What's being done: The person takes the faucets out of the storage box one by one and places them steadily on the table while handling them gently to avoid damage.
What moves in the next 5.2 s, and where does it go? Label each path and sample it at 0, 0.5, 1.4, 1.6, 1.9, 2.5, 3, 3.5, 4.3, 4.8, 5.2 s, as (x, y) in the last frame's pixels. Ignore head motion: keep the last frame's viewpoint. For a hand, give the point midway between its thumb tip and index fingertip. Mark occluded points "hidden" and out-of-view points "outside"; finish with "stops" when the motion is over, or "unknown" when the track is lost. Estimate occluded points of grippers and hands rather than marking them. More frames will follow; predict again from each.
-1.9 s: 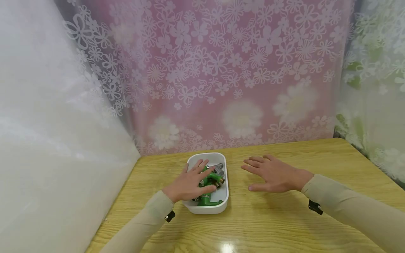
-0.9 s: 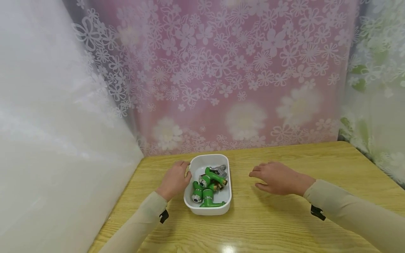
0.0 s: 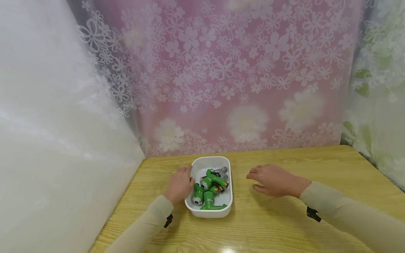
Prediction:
right hand: (254, 182) (237, 178) (218, 176) (215, 176) (211, 178) (210, 181) (209, 183) (210, 184) (210, 181) (212, 177) (222, 176)

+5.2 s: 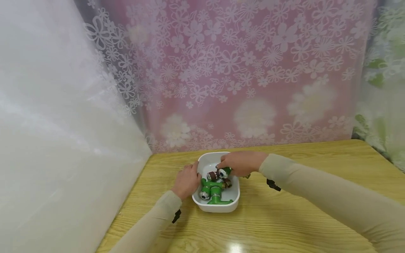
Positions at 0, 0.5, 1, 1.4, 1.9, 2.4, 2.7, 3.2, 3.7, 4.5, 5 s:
green faucet without lever: (227, 171) (241, 170) (249, 171) (253, 174) (254, 178) (254, 179) (255, 179) (254, 179) (253, 178) (253, 178) (250, 177)
right hand: (228, 171) (240, 172) (247, 172) (252, 176) (253, 179) (252, 179) (256, 177) (259, 176) (258, 175) (256, 176) (254, 176)

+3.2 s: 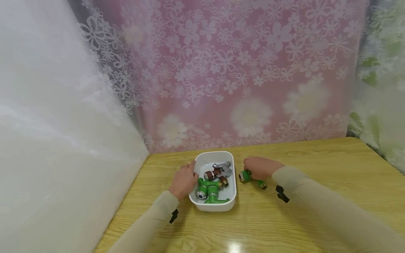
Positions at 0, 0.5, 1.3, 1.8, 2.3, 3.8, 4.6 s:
green faucet without lever: (251, 178) (250, 177) (249, 177) (247, 175) (245, 176) (240, 176) (240, 176)
right hand: (255, 175) (255, 174) (253, 174) (250, 175) (248, 174) (240, 170) (220, 183)

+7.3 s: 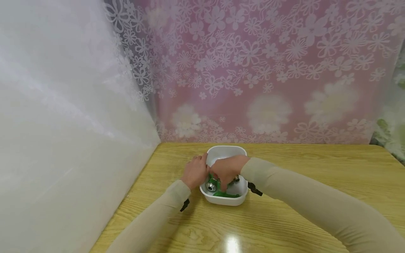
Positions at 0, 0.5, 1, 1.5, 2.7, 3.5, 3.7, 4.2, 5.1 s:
green faucet with long lever: (221, 189) (222, 188) (222, 187) (225, 179) (253, 166) (277, 170) (281, 171) (290, 173) (288, 177)
right hand: (225, 187) (225, 190) (225, 186) (228, 176) (256, 166) (281, 170) (285, 170) (290, 171) (283, 176)

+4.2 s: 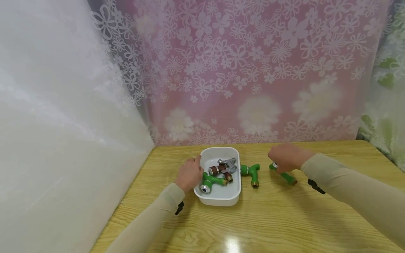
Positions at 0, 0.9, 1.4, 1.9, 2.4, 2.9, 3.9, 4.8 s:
green faucet with long lever: (279, 171) (277, 174) (272, 175) (271, 175) (274, 173) stops
right hand: (280, 168) (274, 174) (271, 177) (270, 176) (276, 172) (276, 177) (273, 174) (272, 173)

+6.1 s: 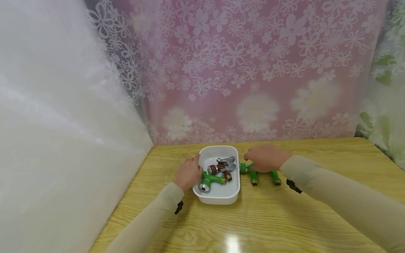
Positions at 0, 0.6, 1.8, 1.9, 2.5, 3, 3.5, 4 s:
right hand: (252, 165) (231, 168) (215, 180) (216, 180) (214, 183) stops

